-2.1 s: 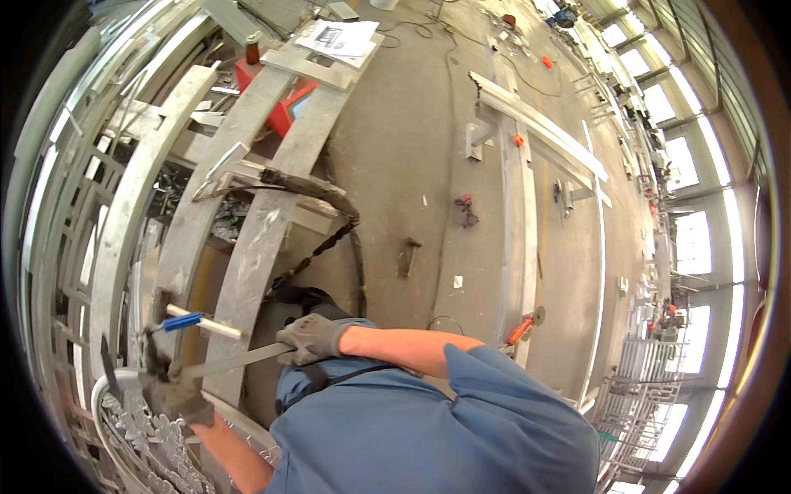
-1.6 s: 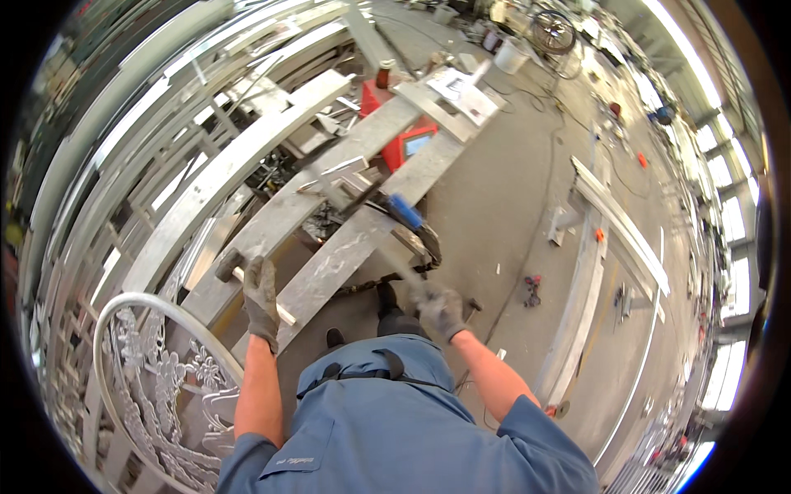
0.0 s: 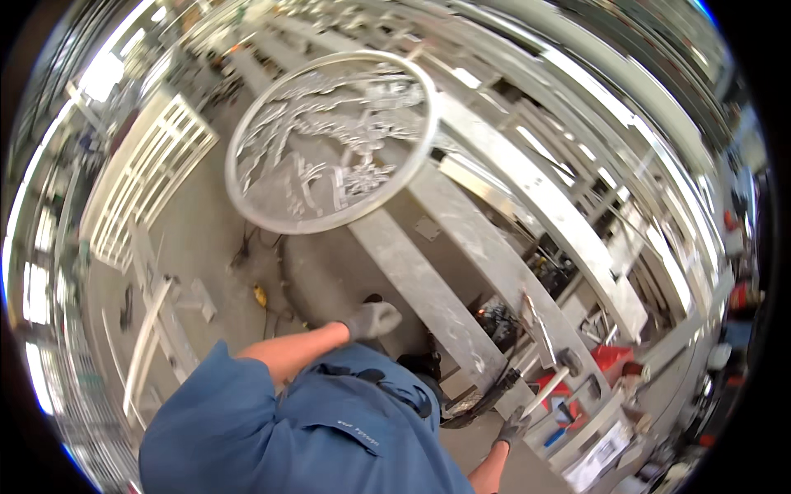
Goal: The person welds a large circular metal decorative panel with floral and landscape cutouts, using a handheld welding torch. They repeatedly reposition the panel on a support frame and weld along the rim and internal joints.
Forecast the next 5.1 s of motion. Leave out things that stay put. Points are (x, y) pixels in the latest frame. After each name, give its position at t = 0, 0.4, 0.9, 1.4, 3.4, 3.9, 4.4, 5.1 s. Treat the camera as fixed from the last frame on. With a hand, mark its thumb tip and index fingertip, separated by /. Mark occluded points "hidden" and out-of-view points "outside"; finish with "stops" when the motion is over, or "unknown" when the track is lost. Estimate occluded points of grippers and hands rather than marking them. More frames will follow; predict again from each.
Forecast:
round decorative metal panel: (331, 138) (331, 138) (321, 139) (317, 139) hidden hidden hidden (363, 146)
short thin metal bar: hidden (353, 148) (353, 148) (353, 148) (406, 170) (494, 237) (470, 220) (470, 220)
left hand: (403, 321)/(399, 317) (264, 245)/(275, 253) (268, 218)/(274, 218) (232, 192)/(240, 196) unknown
right hand: (523, 407)/(524, 412) (499, 360)/(504, 364) (399, 226)/(415, 229) (410, 171)/(423, 187) (389, 210)/(392, 211) (473, 267)/(485, 274) (589, 88)/(567, 96) (391, 213)/(390, 216)

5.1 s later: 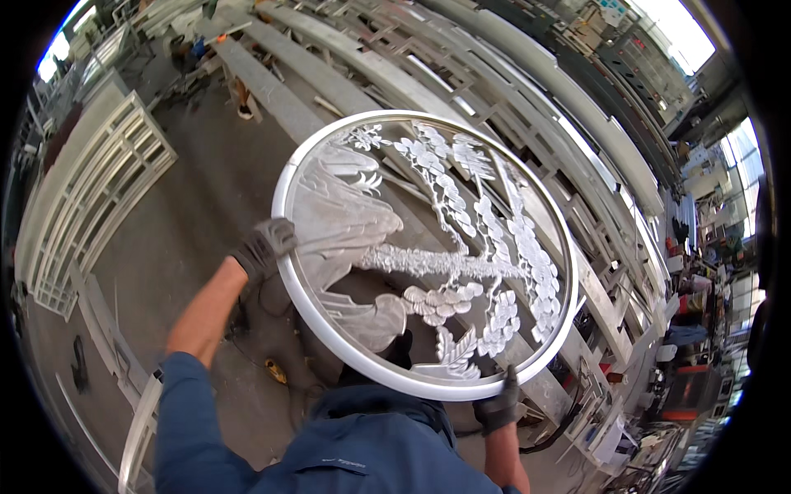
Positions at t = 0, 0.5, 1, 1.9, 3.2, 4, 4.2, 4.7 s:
round decorative metal panel: (426, 253) (425, 252) (415, 253) (405, 252) (405, 274) stops
handheld welding torch: (583, 401) (583, 401) (583, 401) (583, 401) (596, 384) (433, 413) (408, 395) (350, 408)
left hand: (289, 245)/(292, 243) (303, 264)/(288, 250) (303, 273)/(298, 281) (284, 338)/(297, 324) (363, 343)/(357, 353) (322, 365)/(317, 346) (321, 411)/(331, 392) (303, 454)/(304, 451)
right hand: (512, 369)/(496, 362) (487, 376)/(471, 376) (498, 364)/(485, 363) (499, 358)/(497, 361) (579, 396)/(585, 393) (423, 442)/(427, 441) (398, 423)/(406, 425) (328, 411)/(338, 408)

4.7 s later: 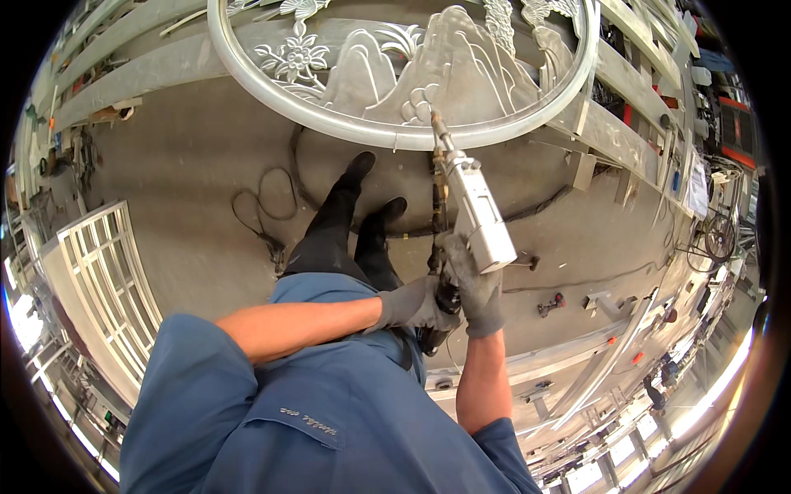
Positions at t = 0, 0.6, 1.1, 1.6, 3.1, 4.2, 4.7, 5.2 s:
handheld welding torch: (476, 220) (427, 230) (422, 228) (422, 227) (421, 231) (419, 238) (417, 226) (419, 223)
left hand: (457, 321)/(456, 315) (395, 333)/(394, 329) (398, 333)/(399, 326) (396, 335)/(398, 327) (393, 336)/(392, 331) (395, 337)/(393, 330) (392, 331)/(391, 325) (392, 331)/(397, 324)
right hand: (449, 245)/(457, 232) (407, 248)/(401, 250) (400, 246)/(399, 248) (398, 245)/(396, 249) (399, 245)/(397, 251) (401, 260)/(404, 254) (398, 240)/(396, 246) (402, 239)/(404, 241)

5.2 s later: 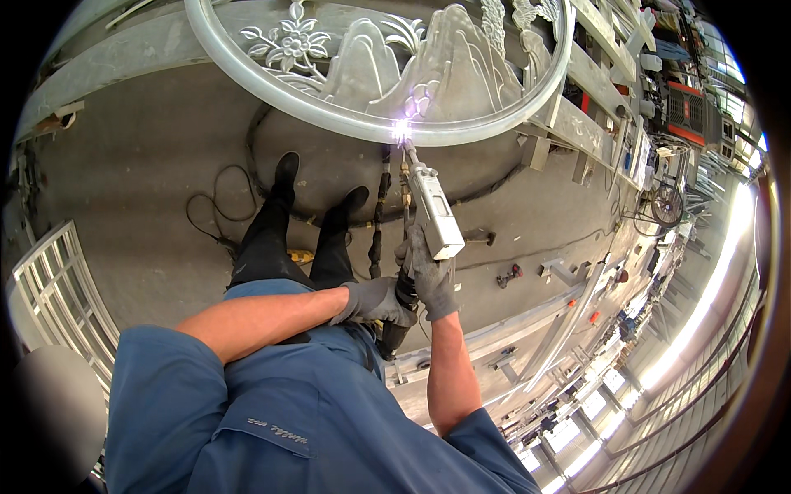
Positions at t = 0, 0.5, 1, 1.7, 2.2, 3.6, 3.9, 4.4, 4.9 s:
left hand: (409, 323)/(410, 315) (415, 326)/(415, 319) (415, 331)/(414, 322) (423, 322)/(418, 316) (424, 321)/(422, 316) (424, 332)/(423, 324) (422, 336)/(418, 330) (419, 323)/(416, 316) (421, 325)/(419, 316)
right hand: (413, 233)/(410, 235) (413, 234)/(409, 235) (412, 241)/(411, 243) (423, 233)/(417, 232) (419, 231)/(415, 231) (421, 241)/(417, 241) (423, 247)/(420, 242) (421, 228)/(415, 227) (419, 226)/(413, 228)

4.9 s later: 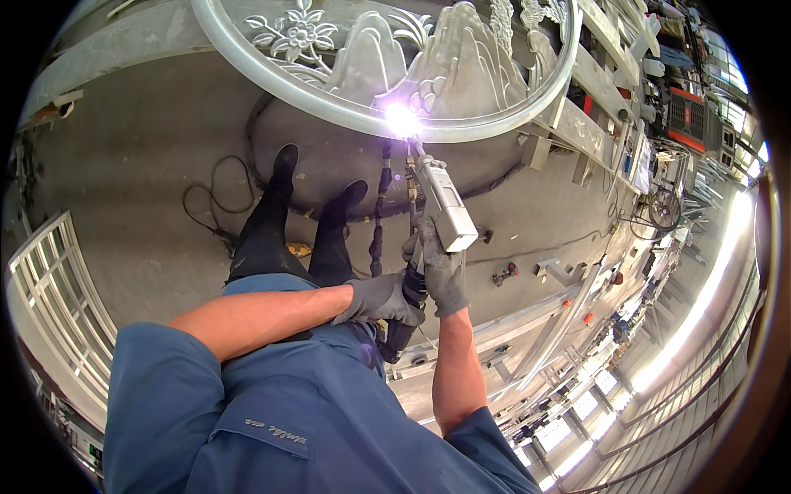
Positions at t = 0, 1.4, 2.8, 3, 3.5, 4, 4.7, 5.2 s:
handheld welding torch: (444, 210) (442, 232) (440, 213) (440, 212) (440, 213) (451, 212) stops
left hand: (421, 323)/(419, 314) (415, 334)/(412, 326) (422, 320)/(420, 313) (421, 320)/(419, 312) (421, 323)/(417, 316) (429, 317)/(424, 310) (440, 314)/(435, 307) (440, 315)/(435, 308)
right hand: (422, 223)/(415, 225) (423, 245)/(415, 249) (417, 231)/(414, 232) (419, 226)/(412, 234) (419, 230)/(413, 231) (435, 223)/(425, 225) (444, 221)/(433, 227) (444, 225)/(432, 226)

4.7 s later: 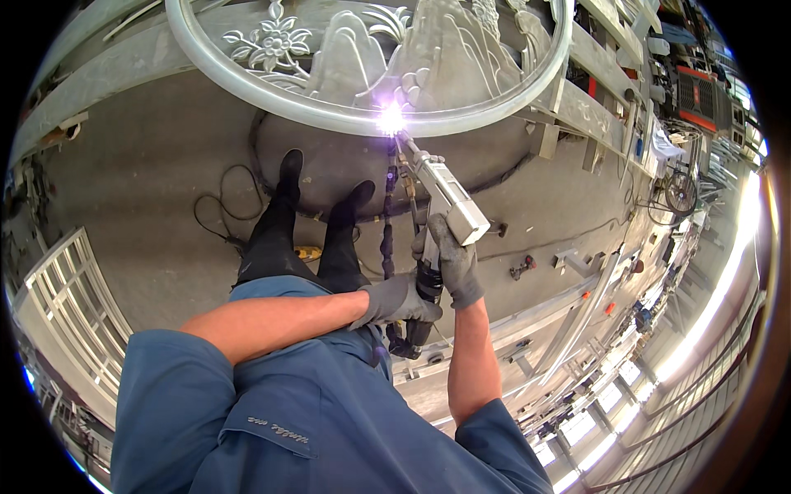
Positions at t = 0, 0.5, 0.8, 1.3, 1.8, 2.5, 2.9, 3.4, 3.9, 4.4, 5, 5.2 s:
round decorative metal panel: (373, 15) (373, 15) (373, 15) (373, 15) (373, 15) (373, 15) (373, 15) (373, 15) (373, 15) (373, 15) (393, 9) outside
handheld welding torch: (449, 206) (449, 208) (446, 212) (439, 225) (429, 219) (430, 213) (430, 221) (429, 227) (450, 240) (534, 241) (588, 88) outside
left hand: (438, 314)/(434, 307) (438, 315)/(435, 308) (435, 320)/(433, 313) (425, 326)/(424, 318) (421, 323)/(417, 313) (427, 320)/(421, 308) (427, 325)/(420, 312) (422, 329)/(418, 315) (427, 337)/(424, 326) (451, 265)/(451, 244) (253, 96)/(216, 90) (412, 112)/(386, 109)
right hand: (433, 218)/(424, 224) (434, 222)/(423, 224) (432, 227)/(422, 227) (424, 239)/(417, 240) (405, 239)/(406, 232) (409, 234)/(407, 233) (410, 236)/(408, 236) (408, 242)/(406, 239) (432, 260)/(427, 253) (519, 266)/(505, 243) (589, 107)/(562, 98) outside/(536, 11)

